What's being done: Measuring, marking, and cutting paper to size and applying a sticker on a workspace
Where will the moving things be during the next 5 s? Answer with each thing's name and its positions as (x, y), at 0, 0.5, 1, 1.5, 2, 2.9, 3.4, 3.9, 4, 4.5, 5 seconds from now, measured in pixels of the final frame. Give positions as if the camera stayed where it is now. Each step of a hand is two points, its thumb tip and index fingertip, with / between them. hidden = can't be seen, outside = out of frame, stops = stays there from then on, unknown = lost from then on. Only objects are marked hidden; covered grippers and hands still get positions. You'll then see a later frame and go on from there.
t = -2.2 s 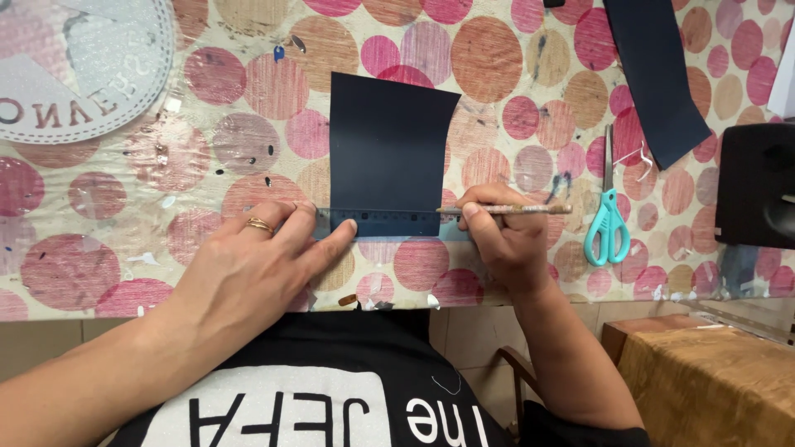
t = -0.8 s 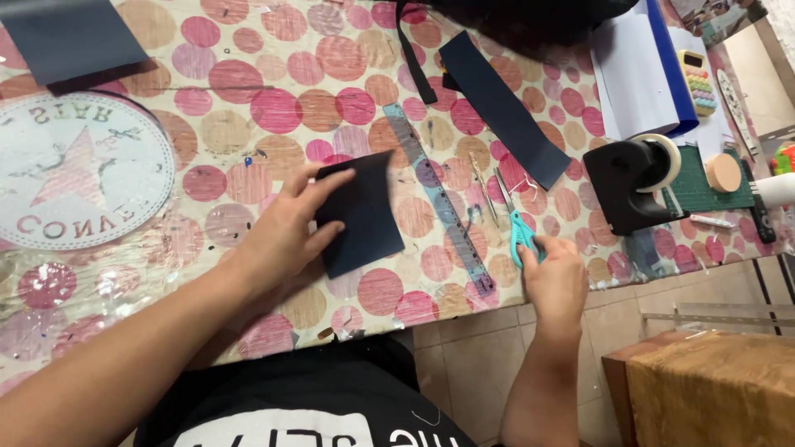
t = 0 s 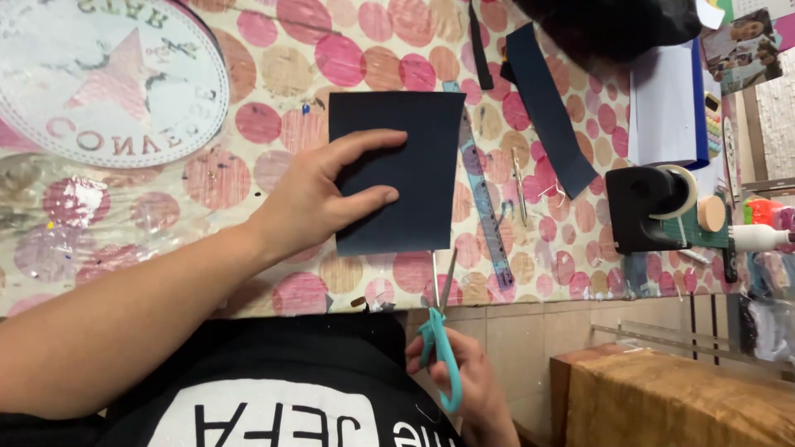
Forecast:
navy paper sheet: (395, 171) (403, 190) (400, 189) (398, 190) (410, 205) (413, 211) (403, 212) (402, 210) (402, 210) (405, 224) (409, 238)
turquoise-handled scissors: (437, 323) (445, 307) (441, 308) (438, 310) (444, 307) (449, 304) (438, 311) (433, 310) (433, 309) (433, 321) (439, 334)
left hand: (393, 195)/(401, 139) (399, 212)/(411, 154) (395, 211)/(407, 153) (394, 211)/(405, 155) (399, 224)/(413, 168) (401, 230)/(417, 172) (399, 233)/(413, 173) (397, 231)/(413, 172) (399, 234)/(413, 171) (401, 244)/(419, 185) (405, 258)/(424, 200)
right hand: (436, 371)/(411, 351) (437, 350)/(415, 345) (430, 345)/(415, 348) (418, 342)/(413, 361) (427, 338)/(420, 342) (431, 338)/(422, 343) (418, 338)/(411, 344) (408, 334)/(408, 347) (409, 332)/(408, 347) (409, 331)/(410, 339) (414, 326)/(412, 336)

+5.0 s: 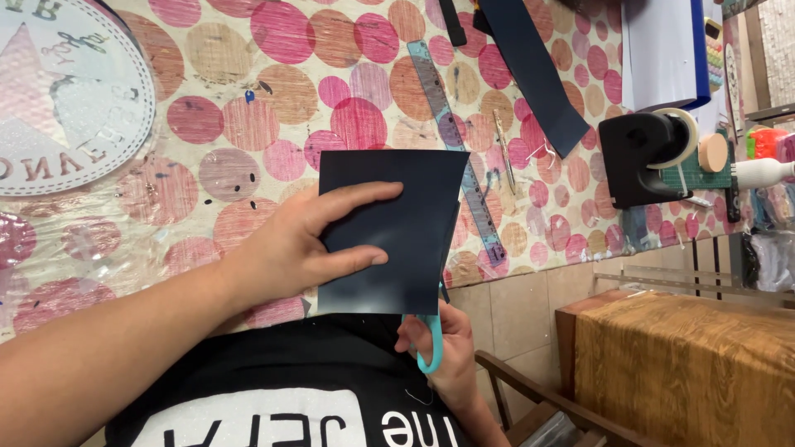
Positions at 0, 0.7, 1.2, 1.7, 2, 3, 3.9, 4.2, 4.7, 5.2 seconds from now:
navy paper sheet: (386, 231) (389, 245) (394, 257) (388, 240) (361, 280) (365, 154) (384, 190) (385, 192) (385, 190) (394, 205)
turquoise-handled scissors: (432, 323) (432, 339) (437, 333) (447, 251) (491, 210) (443, 281) stops
left hand: (380, 258)/(396, 191) (383, 272)/(402, 204) (387, 284)/(409, 217) (385, 267)/(403, 199) (360, 291)/(398, 230) (348, 195)/(357, 148) (359, 228)/(380, 172) (359, 229)/(382, 174) (359, 230)/(382, 172) (364, 243)/(391, 190)
right hand: (405, 318)/(405, 328) (410, 317)/(412, 332) (410, 306)/(410, 301) (420, 281)/(409, 276) (444, 234)/(445, 202) (437, 321)/(409, 306) (434, 326)/(412, 324) (435, 327)/(413, 325) (426, 320)/(414, 328) (419, 312)/(411, 323)

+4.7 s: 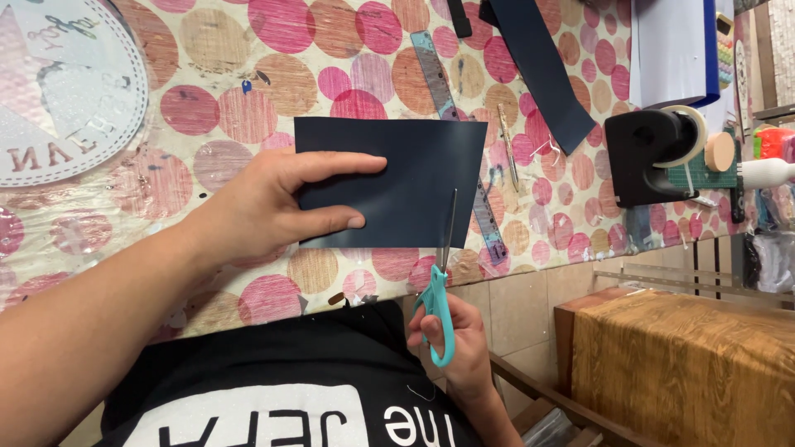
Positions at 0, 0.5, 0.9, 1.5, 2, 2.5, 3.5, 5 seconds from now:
navy paper sheet: (386, 184) (396, 200) (395, 200) (393, 221) (393, 225) (388, 220) (395, 181) (343, 123)
turquoise-handled scissors: (440, 277) (439, 275) (441, 273) (448, 282) (452, 266) (466, 230) (475, 220) (458, 251)
left hand: (359, 224)/(383, 165) (364, 239)/(393, 184) (365, 235)/(393, 181) (368, 255)/(399, 205) (368, 258)/(399, 211) (365, 251)/(395, 201) (357, 185)/(353, 167) (354, 179)/(344, 88)
right hand: (425, 317)/(413, 325) (419, 309)/(410, 319) (413, 303)/(412, 319) (419, 291)/(419, 299) (426, 288)/(424, 290) (438, 262)/(431, 274) (411, 238)/(444, 210) (438, 282)/(448, 277)

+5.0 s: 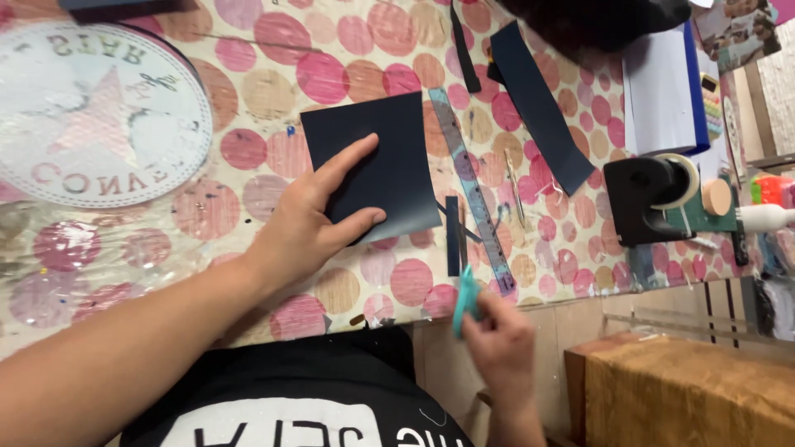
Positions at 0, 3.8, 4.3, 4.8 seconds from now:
navy paper sheet: (373, 168) hidden hidden (424, 169)
turquoise-handled scissors: (467, 286) (474, 261) stops
right hand: (449, 313)/(458, 308) outside outside outside

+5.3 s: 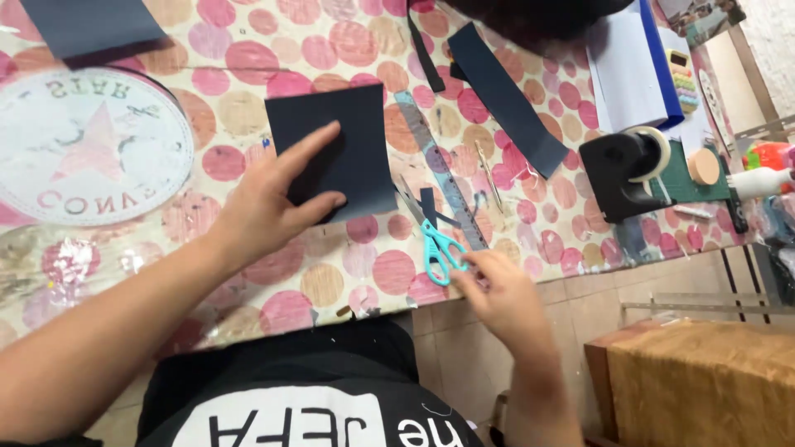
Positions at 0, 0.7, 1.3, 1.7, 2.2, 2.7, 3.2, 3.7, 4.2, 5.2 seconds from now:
navy paper sheet: (333, 151) (320, 146) (332, 163) (334, 167) (334, 173) (342, 186) (343, 181) (340, 179) (335, 178) (347, 192)
turquoise-handled scissors: (431, 236) (451, 246) (402, 267) (400, 265) (402, 273) (407, 284) (404, 279) (400, 278) (398, 279) (406, 279)
left hand: (338, 199)/(333, 126) (324, 192)/(318, 121) (333, 207)/(334, 137) (336, 211)/(338, 141) (335, 214)/(336, 146) (342, 227)/(347, 164) (346, 229)/(351, 160) (342, 226)/(348, 160) (340, 227)/(345, 158) (348, 241)/(359, 174)
right hand: (456, 278)/(464, 260) (447, 283)/(447, 269) (399, 303)/(387, 317) (396, 300)/(384, 317) (400, 313)/(388, 321) (403, 320)/(391, 325) (401, 318)/(389, 324) (397, 313)/(386, 324) (386, 311)/(385, 327) (386, 308)/(387, 323)

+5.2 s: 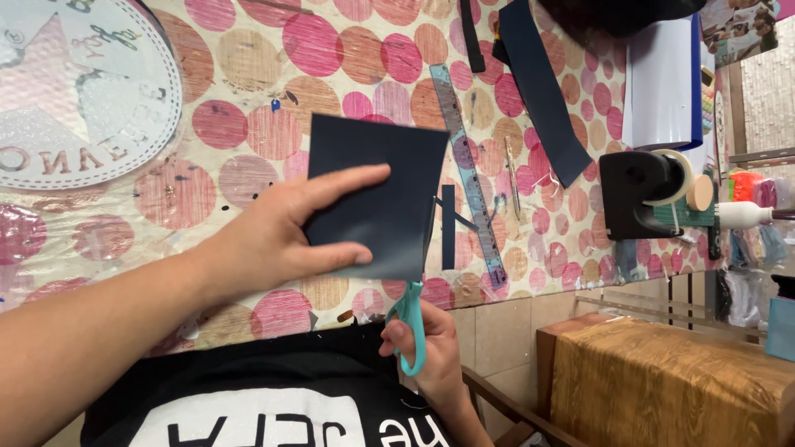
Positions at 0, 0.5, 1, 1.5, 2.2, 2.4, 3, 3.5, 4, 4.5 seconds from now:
navy paper sheet: (371, 199) (377, 209) (381, 224) (387, 234) (392, 235) (385, 271) (370, 212) (372, 212) (374, 216) (376, 217)
turquoise-handled scissors: (414, 292) (415, 303) (421, 316) (423, 330) (498, 235) (523, 241) (476, 287) (409, 310) stops
left hand: (367, 261)/(388, 177) (372, 268)/(391, 184) (371, 280)/(395, 197) (374, 291)/(402, 208) (370, 292)/(401, 215) (354, 308)/(395, 265) (358, 244)/(377, 203) (356, 245)/(379, 189) (359, 251)/(382, 195) (361, 253)/(385, 197)
right hand: (389, 322)/(386, 336) (390, 315)/(389, 332) (393, 310)/(392, 318) (399, 309)/(396, 307) (480, 254)/(451, 261) (453, 253)/(486, 232) (451, 327)/(430, 313) (399, 359)/(383, 351) (403, 353)/(384, 351) (403, 352)/(386, 351)

